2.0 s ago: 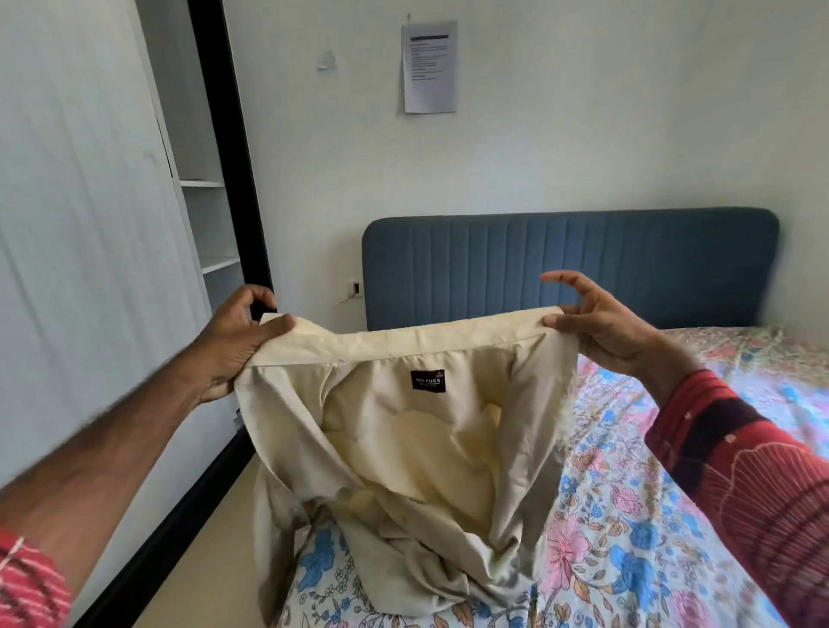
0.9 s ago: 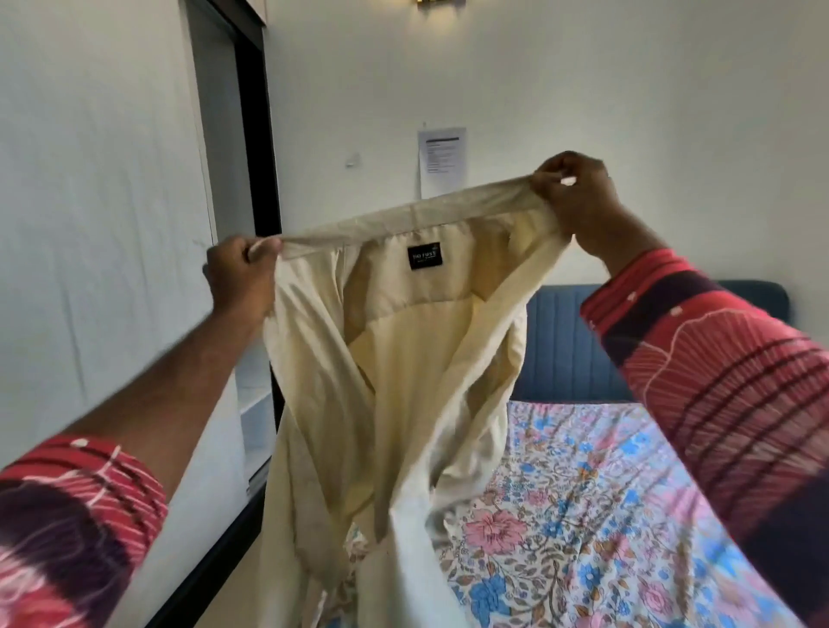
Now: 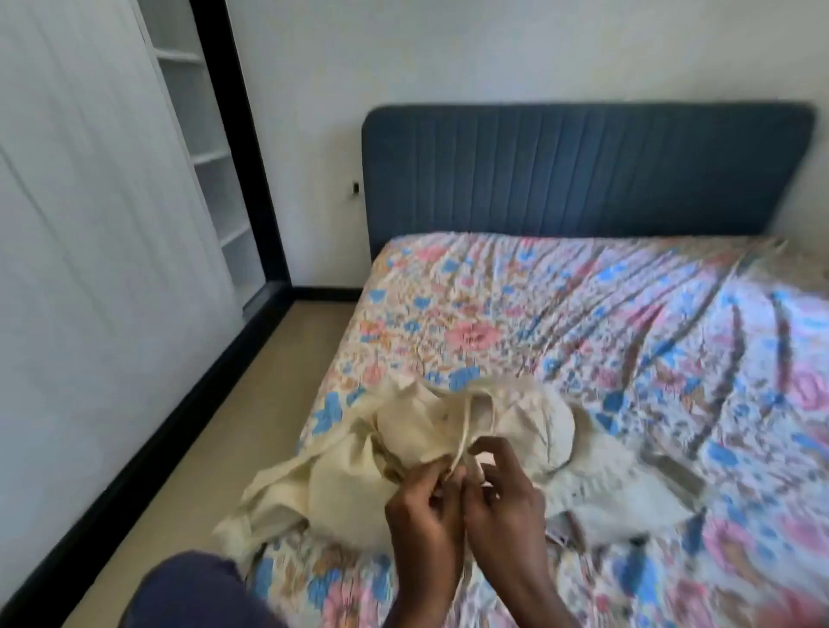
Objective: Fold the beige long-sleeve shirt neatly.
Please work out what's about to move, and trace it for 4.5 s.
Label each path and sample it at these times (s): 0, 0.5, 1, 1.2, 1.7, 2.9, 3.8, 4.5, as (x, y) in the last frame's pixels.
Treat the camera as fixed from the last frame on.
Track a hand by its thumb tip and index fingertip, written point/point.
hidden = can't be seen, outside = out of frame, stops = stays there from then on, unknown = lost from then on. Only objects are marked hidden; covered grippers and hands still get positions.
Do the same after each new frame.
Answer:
beige long-sleeve shirt: (440, 447) (443, 486) (417, 495) (409, 497) (410, 495) (404, 491) (412, 492) (415, 488)
left hand: (461, 466)/(467, 461) (450, 561)/(434, 542) (453, 591)/(451, 563) (457, 591)/(456, 571) (445, 581)/(457, 572) (441, 577)/(448, 578) (436, 565)/(444, 582) (450, 575)/(450, 557)
right hand: (464, 470)/(463, 460) (477, 590)/(469, 575) (465, 603)/(454, 589) (466, 599)/(458, 597) (468, 600)/(460, 592) (452, 588)/(450, 567) (461, 573)/(455, 582) (467, 567)/(465, 556)

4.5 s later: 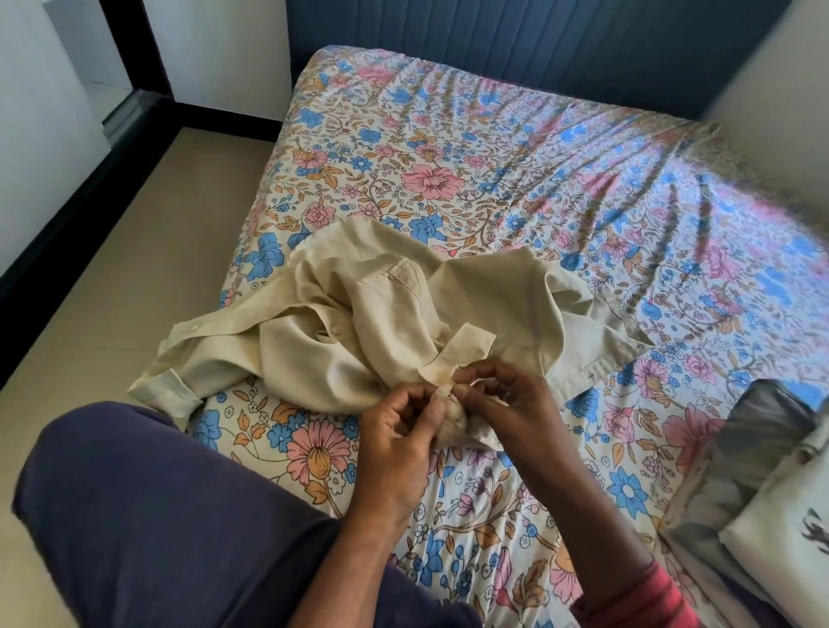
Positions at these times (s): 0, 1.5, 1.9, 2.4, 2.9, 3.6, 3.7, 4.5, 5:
beige long-sleeve shirt: (402, 321) (410, 326) (415, 329) (431, 316) (485, 288) (417, 325) stops
left hand: (440, 402)/(442, 386) (464, 397)/(454, 390) (446, 383)/(447, 381) (440, 371)/(441, 369) (482, 147)/(489, 146) (471, 378)/(496, 363) (471, 380)/(499, 368) (487, 377)/(492, 370) (488, 373)/(494, 365)
right hand: (457, 394)/(456, 385) (476, 408)/(475, 400) (542, 384)/(536, 396) (598, 395)/(598, 413) (689, 161)/(691, 188) (487, 375)/(495, 381) (489, 378)/(494, 383) (496, 383)/(492, 389) (498, 375)/(494, 379)

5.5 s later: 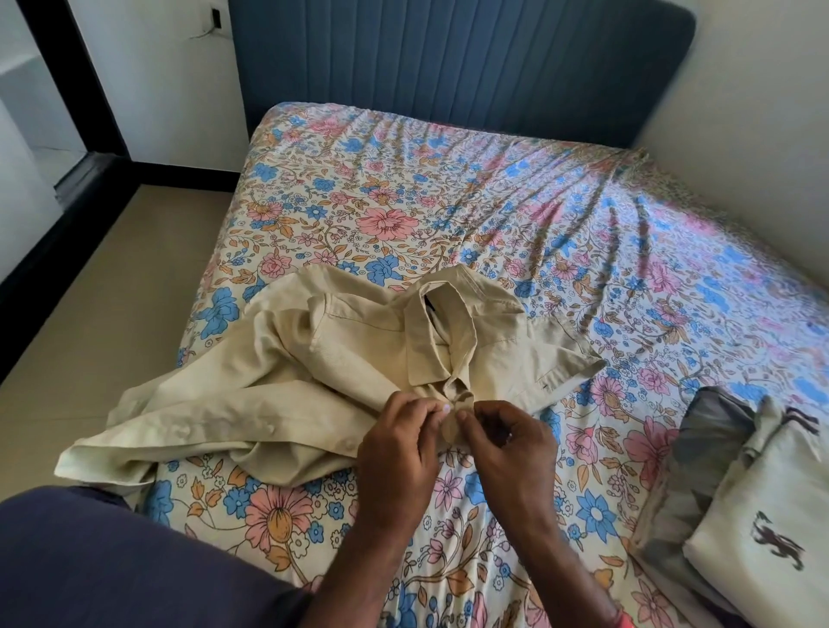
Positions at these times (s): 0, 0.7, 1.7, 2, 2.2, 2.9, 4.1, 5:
left hand: (439, 405)/(440, 403) (446, 410)/(450, 411) (448, 423)/(463, 395) (463, 422)/(459, 418) (457, 417)/(458, 411) (430, 398)/(437, 407) (387, 349)/(392, 381) (434, 411)/(438, 401)
right hand: (459, 413)/(461, 418) (459, 420)/(455, 417) (459, 435)/(451, 426) (467, 421)/(466, 409) (468, 418)/(466, 414) (452, 413)/(463, 416) (506, 360)/(519, 375) (446, 408)/(450, 433)

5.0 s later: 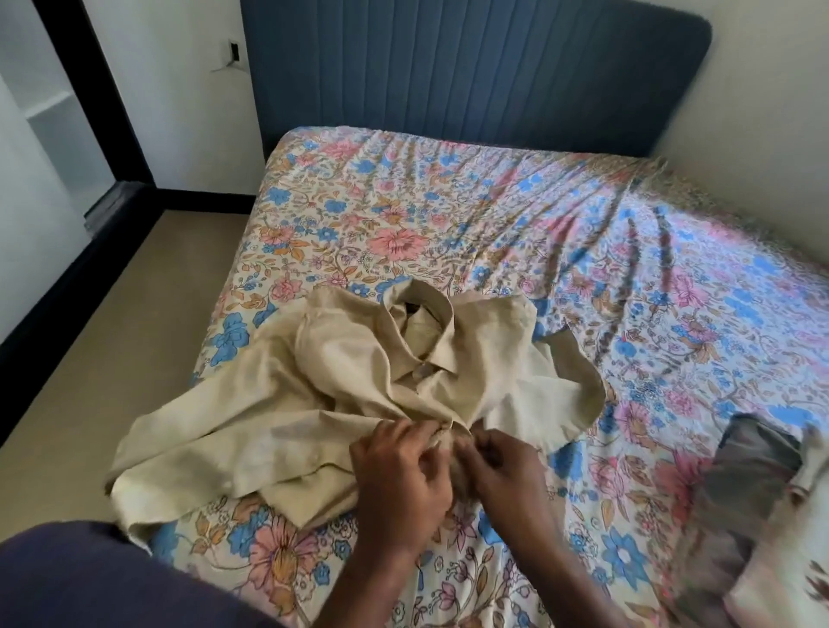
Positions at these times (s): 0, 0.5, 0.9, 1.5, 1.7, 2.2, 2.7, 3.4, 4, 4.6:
left hand: (444, 444)/(448, 432) (435, 450)/(436, 438) (445, 458)/(448, 441) (437, 443)/(431, 438) (427, 442)/(425, 435) (427, 449)/(430, 444) (429, 454)/(441, 441) (440, 452)/(458, 426) (441, 441)/(443, 425) (425, 430)/(432, 438)
right hand: (457, 439)/(462, 467) (460, 444)/(454, 457) (446, 439)/(439, 444) (442, 440)/(433, 447) (447, 439)/(436, 447) (442, 440)/(431, 451) (436, 451)/(433, 451) (452, 461)/(447, 445) (456, 441)/(454, 438) (436, 444)/(447, 445)

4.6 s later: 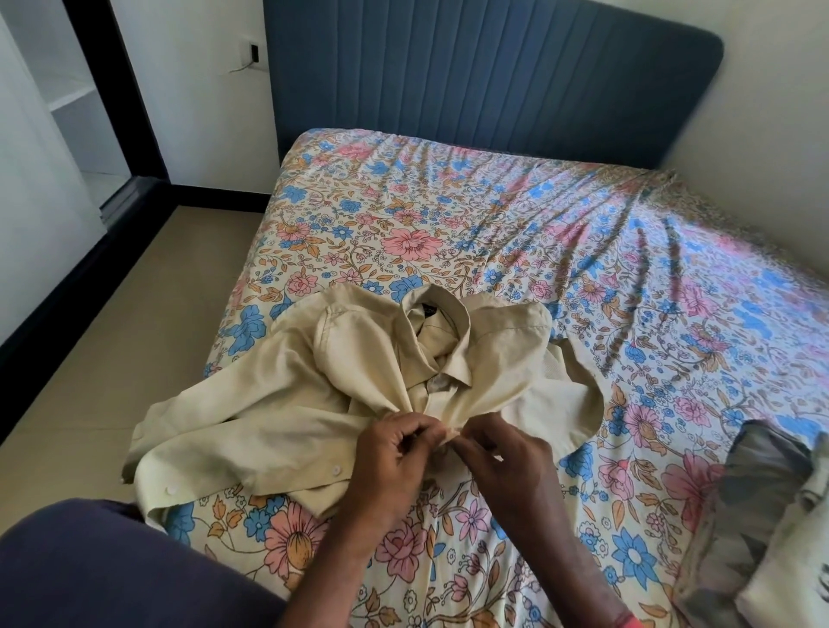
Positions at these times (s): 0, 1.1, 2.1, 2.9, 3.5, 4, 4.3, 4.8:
beige long-sleeve shirt: (391, 395) (388, 395) (403, 355) (391, 359) (389, 365) stops
left hand: (442, 423)/(449, 431) (418, 480)/(424, 462) (348, 185)/(349, 199) (416, 412)/(414, 399) (419, 412)/(425, 406) (413, 417)/(430, 417) (413, 411)/(427, 419) (415, 413)/(417, 411)
right hand: (453, 437)/(463, 439) (471, 451)/(479, 464) (508, 215)/(507, 224) (431, 404)/(434, 414) (429, 414)/(425, 414) (425, 422)/(423, 418) (423, 423)/(422, 420) (429, 420)/(434, 416)

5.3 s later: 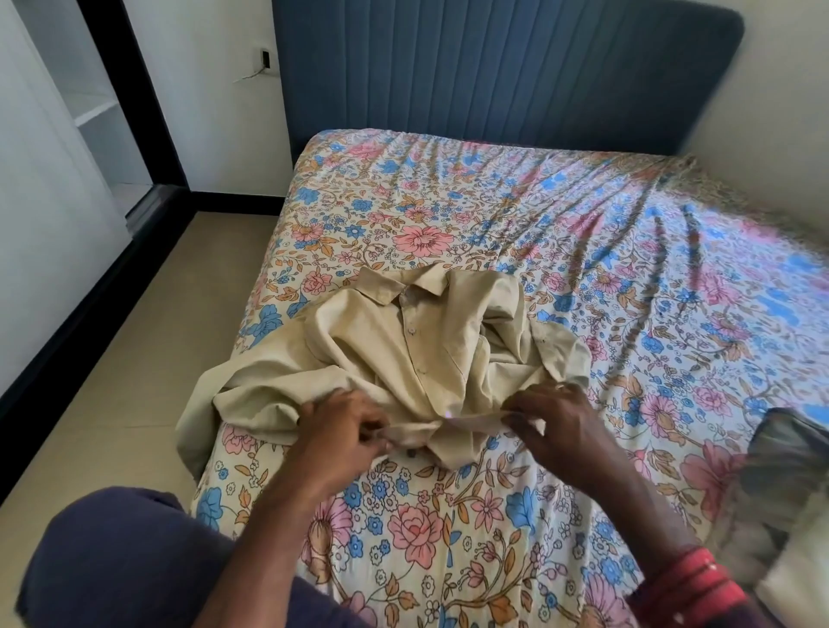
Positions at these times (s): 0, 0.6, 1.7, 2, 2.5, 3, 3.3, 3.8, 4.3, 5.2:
beige long-sleeve shirt: (404, 360) (419, 351) (403, 361) (398, 361) stops
left hand: (400, 437)/(393, 431) (338, 235)/(336, 224) (440, 442)/(443, 433) (435, 433)/(441, 428) (433, 421)/(436, 426) (441, 427)/(437, 438) (434, 425)/(436, 434) (434, 421)/(434, 432) (432, 430)/(437, 439) (426, 428)/(430, 455)
right hand: (506, 418)/(502, 417) (530, 229)/(529, 232) (442, 434)/(444, 446) (435, 430)/(442, 438) (440, 431)/(443, 444) (446, 432)/(446, 439) (443, 428)/(442, 435) (442, 434)/(434, 431) (457, 438)/(443, 429) (435, 443)/(431, 437)

